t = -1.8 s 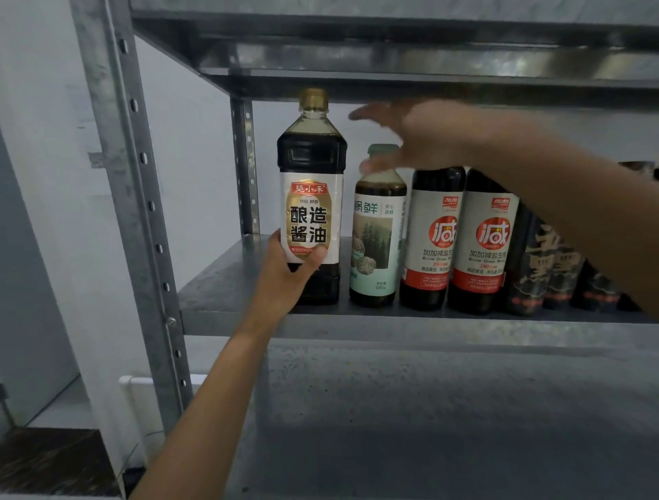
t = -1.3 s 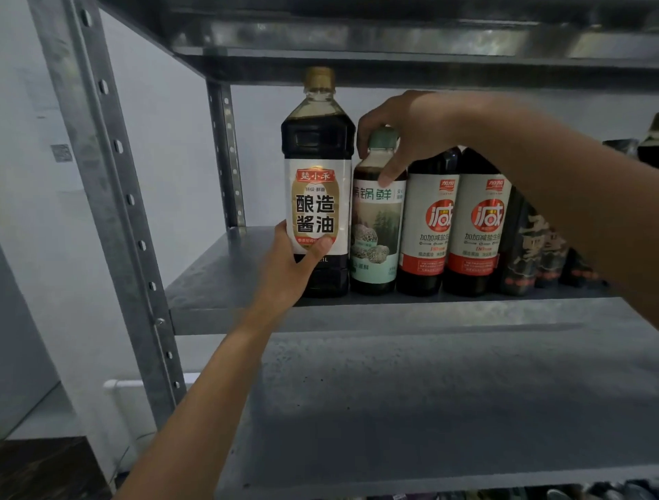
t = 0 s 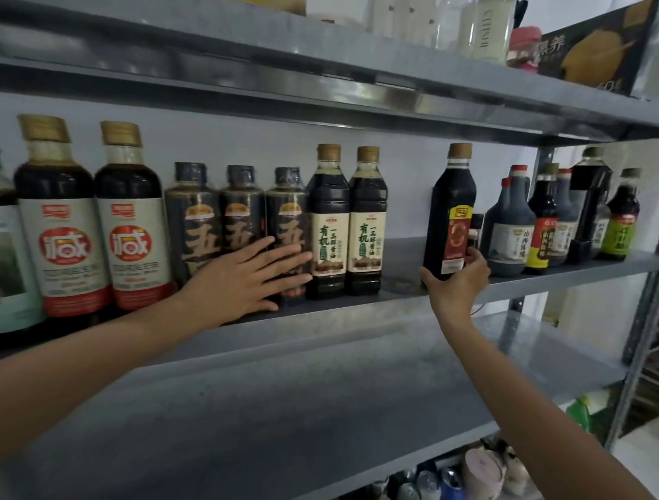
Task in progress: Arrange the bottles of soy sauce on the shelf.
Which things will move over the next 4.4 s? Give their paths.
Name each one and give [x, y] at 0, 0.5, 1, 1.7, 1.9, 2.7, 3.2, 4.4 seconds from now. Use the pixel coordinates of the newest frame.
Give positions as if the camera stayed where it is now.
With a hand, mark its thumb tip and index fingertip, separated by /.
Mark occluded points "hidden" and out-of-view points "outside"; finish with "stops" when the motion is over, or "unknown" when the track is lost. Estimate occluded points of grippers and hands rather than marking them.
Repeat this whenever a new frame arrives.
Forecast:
small bottle with black cap: [474, 237] [474, 237] [468, 251] stops
left hand: [280, 300]/[309, 262] [285, 297]/[310, 262] [300, 298]/[325, 268] [325, 305]/[330, 282] [301, 259]/[315, 289] [283, 243]/[315, 266] [167, 259]/[217, 284] outside/[27, 300]
right hand: [420, 266]/[467, 250] [418, 271]/[464, 262] [458, 273]/[479, 259] [377, 283]/[368, 274] [344, 256]/[316, 282] [334, 240]/[309, 270] [245, 255]/[212, 295] [46, 264]/[20, 307]

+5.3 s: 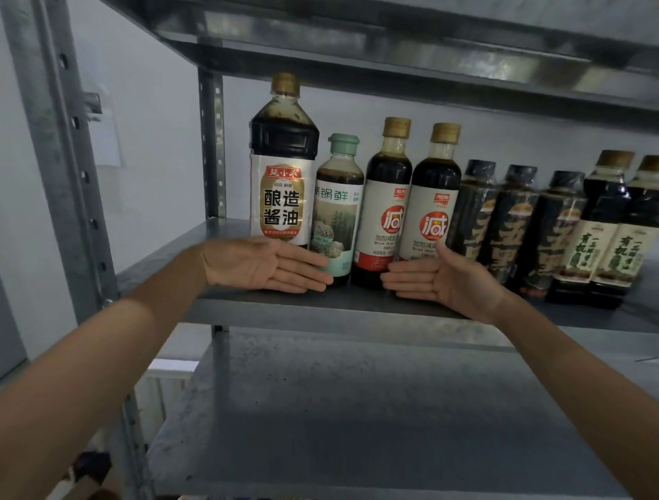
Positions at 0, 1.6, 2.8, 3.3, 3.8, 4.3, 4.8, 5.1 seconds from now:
left hand: [295, 251]/[320, 265] [616, 310]/[584, 301] outside outside outside outside outside outside
right hand: [430, 240]/[386, 268] [641, 281]/[595, 298] outside outside outside outside outside outside

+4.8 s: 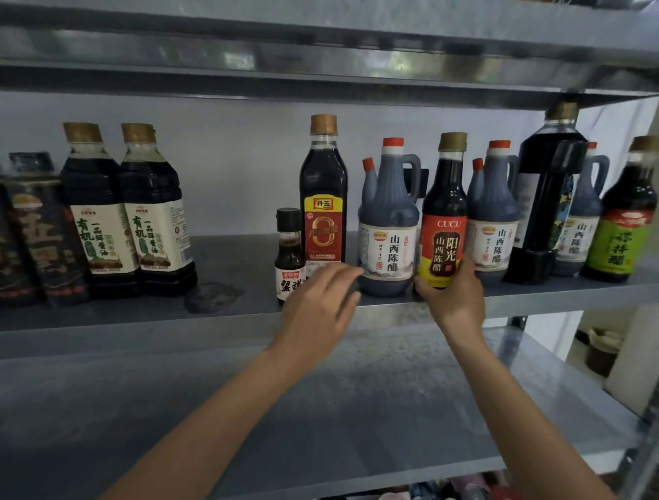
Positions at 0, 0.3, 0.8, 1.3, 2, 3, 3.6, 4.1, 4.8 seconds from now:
spouted vinegar jug with red caps: [389, 222] [389, 222] [389, 222] [421, 221] [440, 220] stops
CUCU bottle with red and yellow label: [444, 214] [442, 223] [332, 226] [372, 227] [391, 216] stops
large dark vinegar bottle with patterned white label: [546, 196] [546, 196] [546, 196] [546, 196] [546, 196] [546, 196] [547, 199] [644, 210] outside
left hand: [357, 288]/[356, 267] [405, 297]/[384, 260] [363, 268]/[342, 247] [385, 274]/[358, 246] [405, 253]/[375, 235] [506, 265]/[507, 226] [503, 268]/[514, 229] [504, 266]/[504, 234] [590, 254]/[540, 230]
right hand: [413, 274]/[450, 255] [406, 291]/[439, 266] [389, 269]/[416, 222] [388, 259]/[448, 204] [418, 261]/[472, 220] [545, 236]/[572, 209] [540, 131]/[555, 110] outside outside

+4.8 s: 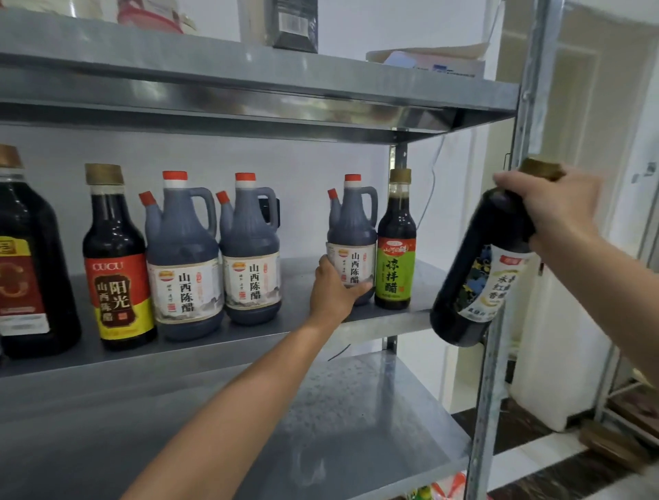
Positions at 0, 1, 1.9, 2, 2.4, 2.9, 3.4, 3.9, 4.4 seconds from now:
tall bottle with dark red label and orange-gold cap: [26, 258] [26, 258] [26, 258] [26, 258] [26, 258] [26, 258] [26, 258] [26, 258] [44, 248]
large dark vinegar bottle with patterned white label: [492, 258] [440, 224] [429, 225] [428, 225] [406, 225] [401, 223] [399, 230] stops
spouted vinegar jug with red caps: [351, 243] [336, 243] [314, 246] stops
bottle with lime green label: [395, 242] [395, 242] [393, 239] [392, 241] [372, 240] [369, 240] [341, 244] [260, 259] [260, 259]
left hand: [372, 282]/[336, 260] [359, 289]/[317, 270] [402, 287]/[367, 241] [401, 286]/[376, 251] [380, 280]/[351, 258] [352, 285]/[349, 285] [28, 327]/outside outside [1, 331]/outside
right hand: [491, 170]/[510, 176] [421, 229]/[458, 203] [421, 292]/[430, 262] [421, 292]/[431, 262] [401, 291]/[412, 260] [393, 290]/[406, 259] [328, 297]/[342, 278] [4, 300]/outside [24, 354]/[59, 303]

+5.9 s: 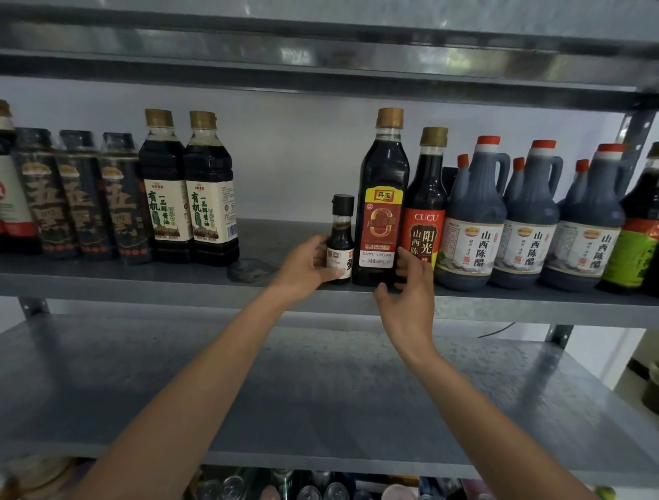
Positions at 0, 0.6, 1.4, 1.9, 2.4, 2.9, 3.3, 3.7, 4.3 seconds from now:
left hand: [342, 273]/[335, 242] [337, 273]/[340, 245] [369, 248]/[388, 260] [377, 253]/[397, 260] [459, 239]/[470, 261] [477, 235]/[490, 259] [537, 245]/[551, 263] [550, 242]/[561, 260] [616, 238]/[625, 265]
right hand: [381, 283]/[399, 248] [381, 287]/[401, 248] [425, 234]/[384, 263] [431, 235]/[392, 262] [504, 237]/[461, 262] [518, 239]/[473, 262] [581, 239]/[530, 263] [589, 242]/[541, 265] outside/[606, 267]

